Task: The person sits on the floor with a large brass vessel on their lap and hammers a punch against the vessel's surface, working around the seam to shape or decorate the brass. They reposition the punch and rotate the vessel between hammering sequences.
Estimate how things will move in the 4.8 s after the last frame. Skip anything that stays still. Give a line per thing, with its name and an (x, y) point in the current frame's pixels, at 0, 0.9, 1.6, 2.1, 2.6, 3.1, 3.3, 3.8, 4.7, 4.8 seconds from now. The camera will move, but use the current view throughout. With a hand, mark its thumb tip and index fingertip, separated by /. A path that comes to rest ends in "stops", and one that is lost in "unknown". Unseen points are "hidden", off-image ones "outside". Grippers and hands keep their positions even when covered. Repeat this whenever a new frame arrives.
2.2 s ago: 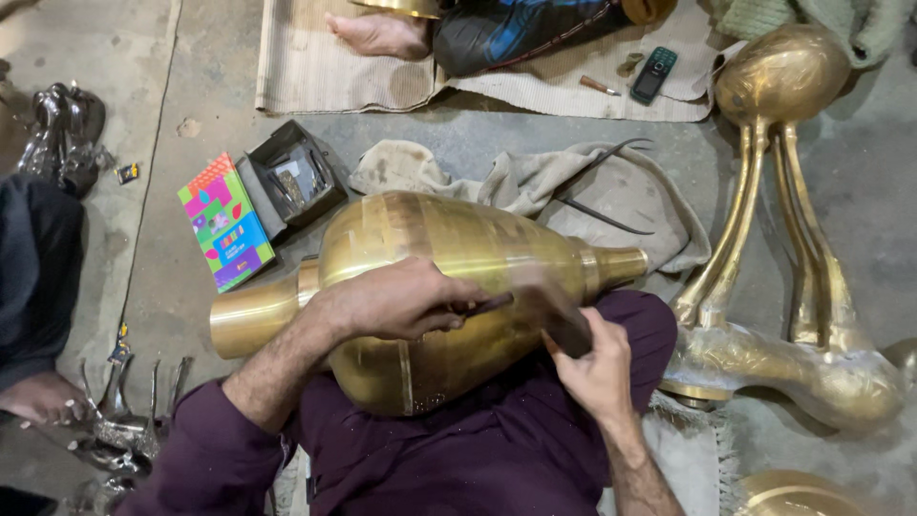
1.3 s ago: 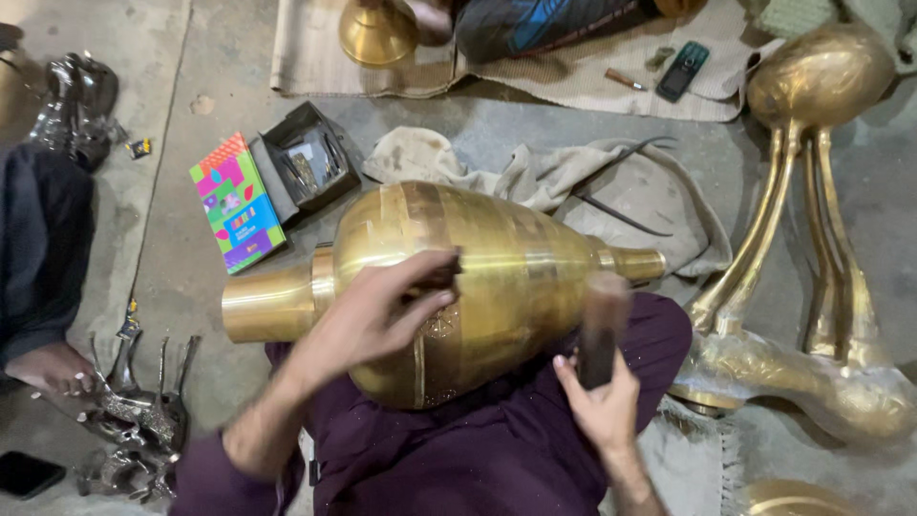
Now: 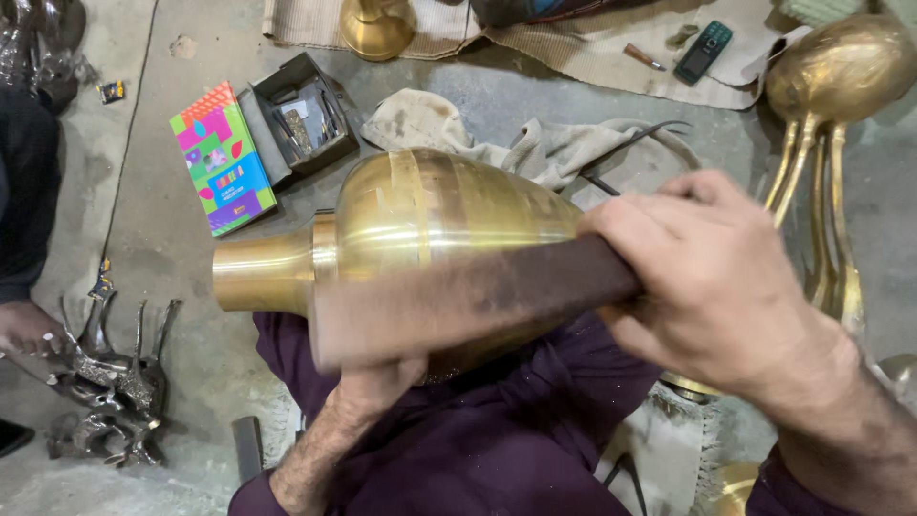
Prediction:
dark metal punch: hidden (303, 308) (319, 348) (340, 344) (337, 350) (271, 340) (273, 342) (278, 345) (392, 287) (398, 283)
flat wooden mallet stick: (530, 287) (617, 382) (613, 370) (617, 365) (621, 363) (621, 363) (622, 362) (621, 359) (614, 348) (613, 348)
left hand: (429, 323)/(436, 303) (327, 319)/(309, 301) (342, 357)/(329, 335) (366, 359)/(348, 335) (358, 362)/(343, 336) (274, 331)/(263, 321) (274, 327)/(263, 317) (283, 348)/(277, 331) (404, 314)/(399, 281) (410, 311)/(405, 278)
right hand: (593, 263)/(591, 234) (579, 359)/(590, 362) (575, 350)/(587, 356) (581, 347)/(589, 353) (584, 353)/(594, 355) (584, 352)/(594, 355) (585, 351)/(593, 355) (584, 350)/(592, 355) (576, 350)/(589, 343) (576, 349)/(587, 344)

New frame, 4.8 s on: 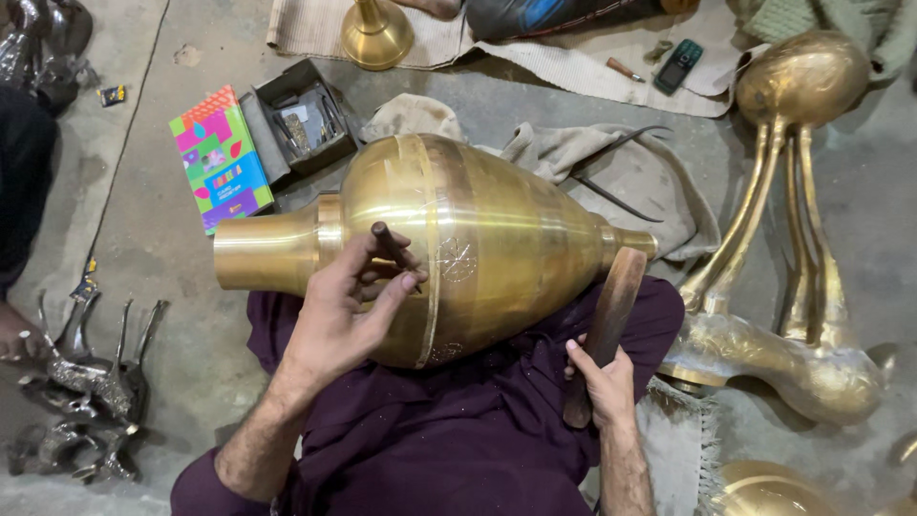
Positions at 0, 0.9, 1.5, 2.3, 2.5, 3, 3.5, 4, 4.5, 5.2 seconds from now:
dark metal punch: (396, 252) (158, 284) outside (360, 285) (408, 271) (390, 249) (343, 271) (238, 303) (227, 298) (215, 265)
flat wooden mallet stick: (605, 337) (597, 325) (600, 321) (595, 330) (597, 334) (588, 336) (591, 335) (556, 396) stops
left hand: (407, 280)/(402, 248) (207, 302)/(159, 272) outside (375, 310)/(368, 266) (414, 303)/(414, 259) (399, 278)/(392, 235) (361, 298)/(355, 263) (255, 319)/(251, 296) (181, 281)/(236, 260) (200, 257)/(248, 257)
right hand: (569, 339)/(579, 335) (556, 325)/(571, 322) (554, 322)/(565, 321) (554, 326)/(567, 324) (565, 333)/(577, 323) (552, 345)/(567, 336) (556, 332)/(578, 315) (525, 406)/(583, 362) (638, 196)/(648, 195) (626, 200)/(640, 206)

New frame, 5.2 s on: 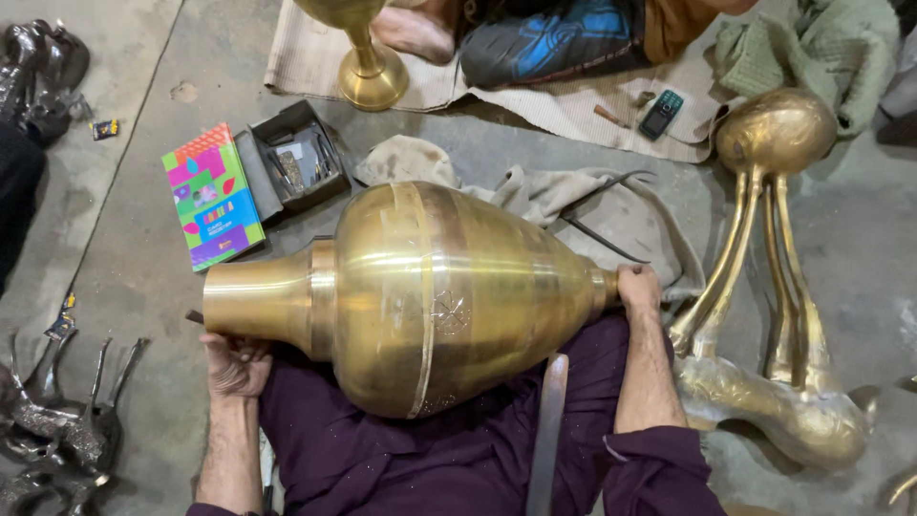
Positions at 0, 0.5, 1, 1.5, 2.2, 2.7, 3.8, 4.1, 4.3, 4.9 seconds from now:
dark metal punch: (201, 318) (198, 322) (195, 325) (197, 320) (239, 346) (207, 367) (513, 480) (474, 436) (448, 406) (366, 310)
flat wooden mallet stick: (547, 436) (547, 436) (547, 436) (547, 436) (547, 436) (551, 443) (573, 440) (573, 440) (574, 434) (610, 407)
left hand: (186, 312)/(234, 308) (193, 307)/(234, 294) (186, 299)/(236, 298) (189, 290)/(232, 285) (252, 326)/(244, 312) (228, 370)/(219, 342) (515, 510)/(532, 474) (451, 490)/(464, 479) (386, 389)/(385, 369) (375, 339)/(370, 297)
right hand: (614, 248)/(627, 252) (622, 249)/(630, 252) (619, 256)/(632, 259) (617, 261)/(629, 263) (632, 305)/(641, 299) (530, 439)/(572, 401) (529, 430)/(533, 399) (628, 393)/(617, 389) (551, 425)/(600, 390) (576, 416)/(586, 394)

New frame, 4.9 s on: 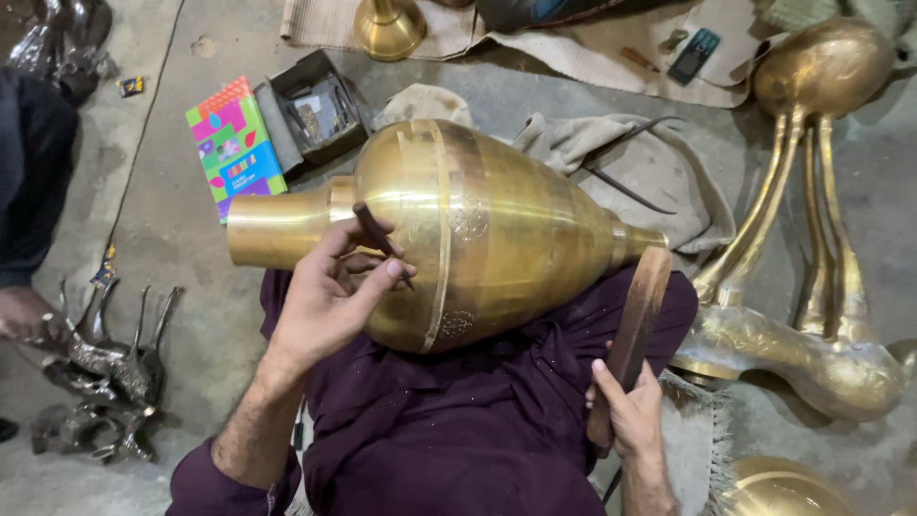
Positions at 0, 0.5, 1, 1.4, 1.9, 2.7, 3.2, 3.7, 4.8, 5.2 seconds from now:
large brass vase: (447, 235) (447, 235) (448, 241) (443, 238) (441, 226) (443, 226) (436, 227) (430, 235) (438, 219) (438, 219)
dark metal punch: (381, 242) (173, 271) (250, 270) (219, 227) (215, 185) (223, 235) hidden hidden (200, 296) (394, 181)
flat wooden mallet stick: (629, 345) (608, 367) (568, 370) (568, 370) (568, 370) (568, 370) (568, 370) (568, 370) (568, 370) (590, 374)
left hand: (391, 270)/(385, 230) (177, 253)/(183, 264) (148, 237)/(236, 195) (149, 225)/(223, 156) (137, 168)/(225, 132) (156, 201)/(238, 157) (200, 172)/(259, 127) (231, 175)/(268, 143) (224, 294)/(215, 270) (400, 201)/(402, 172)
right hand: (594, 361)/(605, 341) (574, 392)/(622, 370) (649, 184)/(679, 205) (639, 204)/(661, 216) (644, 216)/(657, 225) (639, 209)/(660, 228) (631, 211)/(659, 224) (621, 216)/(659, 234) (615, 296)/(625, 293) (579, 382)/(603, 366)

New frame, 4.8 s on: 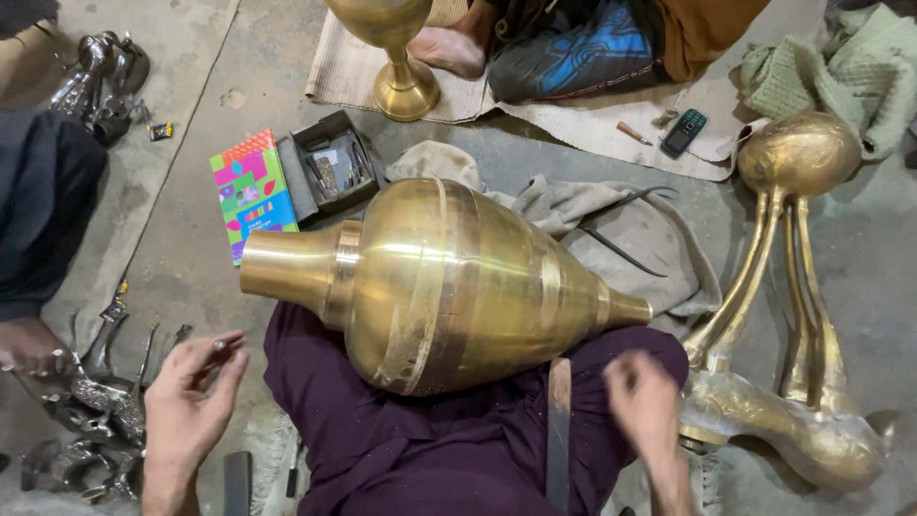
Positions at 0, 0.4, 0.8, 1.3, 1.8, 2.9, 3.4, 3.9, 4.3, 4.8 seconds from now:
dark metal punch: (218, 353) (407, 255) (440, 260) (496, 289) (508, 304) (443, 297) hidden hidden hidden (470, 287)
flat wooden mallet stick: (559, 437) (582, 436) (617, 405) (564, 356) (619, 346) (572, 262) (585, 248) (581, 252) (533, 231) (570, 258)
left hand: (241, 352)/(234, 328) (413, 275)/(414, 245) (444, 285)/(446, 246) (477, 314)/(502, 279) (479, 321)/(526, 296) (443, 315)/(438, 282) (428, 330)/(409, 301) (419, 347)/(397, 322) (428, 330)/(423, 311) (457, 313)/(475, 274)
right hand: (608, 360)/(617, 358) (572, 441)/(595, 425) (582, 428)/(590, 414) (547, 392)/(568, 352) (575, 378)/(603, 340) (594, 314)/(575, 247) (578, 296)/(523, 240) (539, 291)/(484, 261) (568, 269)/(515, 222) (600, 309)/(585, 250)

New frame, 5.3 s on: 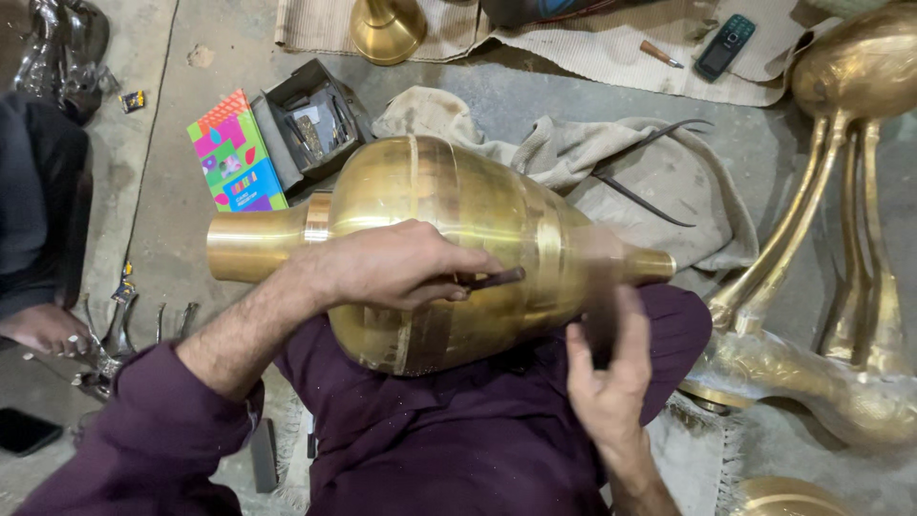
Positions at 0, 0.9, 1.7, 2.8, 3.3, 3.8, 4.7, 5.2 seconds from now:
dark metal punch: (493, 280) (503, 299) (425, 229) (449, 236) (449, 236) (445, 236) (443, 241) (442, 251)
flat wooden mallet stick: (603, 308) (599, 348) (659, 317) (593, 176) (570, 196) (596, 167) (584, 196) (599, 190)
left hand: (462, 302)/(501, 274) (467, 313)/(510, 293) (428, 266)/(435, 220) (439, 271)/(451, 218) (440, 268)/(450, 218) (437, 270)/(446, 219) (437, 277)/(441, 225) (438, 282)/(447, 232)
right hand: (578, 328)/(622, 290) (556, 371)/(610, 329) (615, 347)/(653, 307) (584, 252)/(586, 195) (601, 223)/(594, 203) (594, 218)/(601, 184) (612, 225)/(604, 191) (603, 232)/(607, 196)

